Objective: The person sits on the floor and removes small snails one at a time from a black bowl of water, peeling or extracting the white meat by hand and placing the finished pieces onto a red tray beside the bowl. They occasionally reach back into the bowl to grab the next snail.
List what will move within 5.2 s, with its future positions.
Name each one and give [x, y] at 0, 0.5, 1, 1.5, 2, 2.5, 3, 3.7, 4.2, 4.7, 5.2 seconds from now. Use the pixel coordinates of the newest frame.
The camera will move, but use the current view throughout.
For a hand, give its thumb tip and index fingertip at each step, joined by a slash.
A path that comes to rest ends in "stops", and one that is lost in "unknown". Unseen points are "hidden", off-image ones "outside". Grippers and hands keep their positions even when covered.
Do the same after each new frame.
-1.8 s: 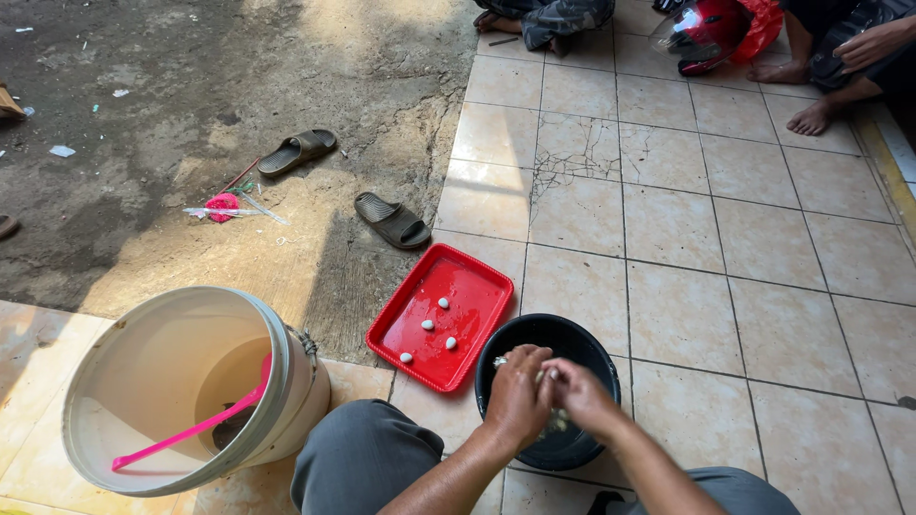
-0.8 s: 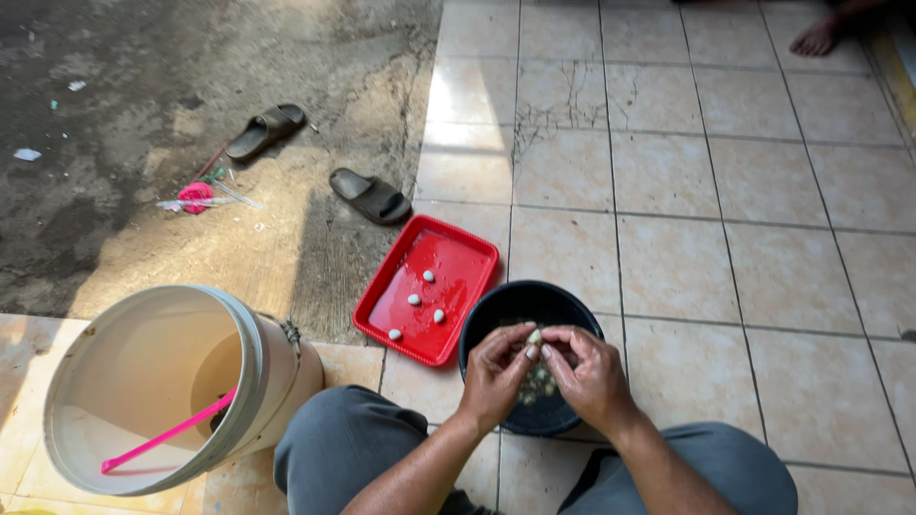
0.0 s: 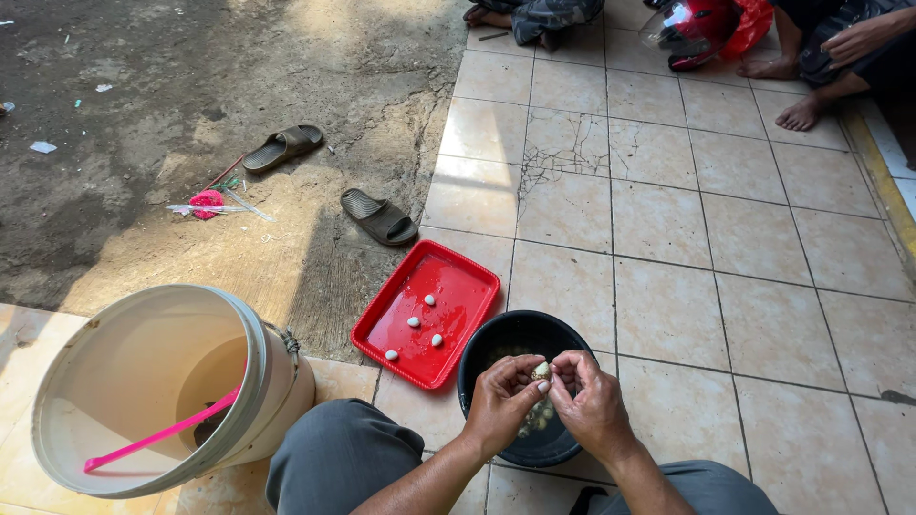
small speckled quail egg: [541, 369] [523, 367] [539, 386] [538, 382] [539, 383] [535, 381] [538, 384] [537, 390] [536, 385] [540, 387] [531, 376]
left hand: [544, 384]/[543, 362] [514, 366]/[531, 354] [536, 390]/[544, 386] [533, 391]/[541, 374] [537, 394]/[542, 376] [532, 392]/[538, 369] [539, 396]/[537, 375] [539, 403]/[538, 382] [529, 389]/[540, 375] [537, 396]/[542, 382] [523, 382]/[529, 363]
right hand: [549, 378]/[554, 364] [555, 381]/[551, 370] [551, 391]/[547, 375] [575, 370]/[566, 358] [550, 380]/[546, 369] [567, 373]/[559, 365] [551, 383]/[547, 373] [552, 390]/[552, 375] [548, 391]/[548, 380] [552, 386]/[549, 374] [564, 382]/[556, 370]

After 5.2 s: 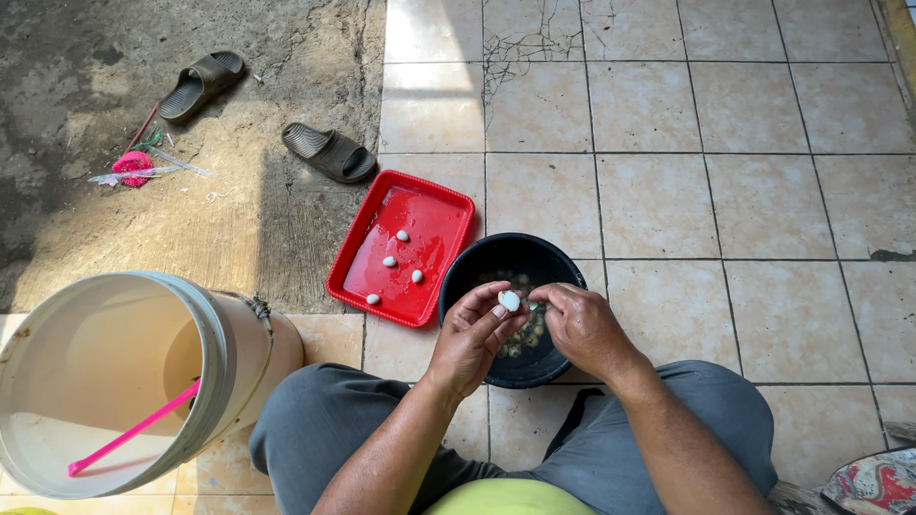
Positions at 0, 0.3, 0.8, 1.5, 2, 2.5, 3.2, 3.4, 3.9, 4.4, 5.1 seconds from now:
small speckled quail egg: [510, 300] [514, 302] [525, 313] [517, 311] [513, 308] [520, 313] [513, 310] [508, 305] [511, 308] [507, 304] [516, 311]
left hand: [502, 308]/[507, 287] [514, 316]/[510, 297] [523, 325]/[520, 310] [520, 324]/[514, 298] [509, 317]/[514, 291] [516, 322]/[524, 301] [514, 316]/[520, 298] [499, 302]/[511, 290] [501, 304]/[513, 298] [496, 303]/[513, 292] [505, 304]/[521, 299]
right hand: [545, 301]/[535, 290] [523, 302]/[513, 293] [534, 299]/[527, 290] [530, 303]/[524, 292] [550, 299]/[533, 292] [533, 302]/[527, 299] [527, 304]/[523, 294] [545, 286]/[540, 279] [518, 309]/[511, 294] [555, 285]/[543, 277] [535, 304]/[521, 293]

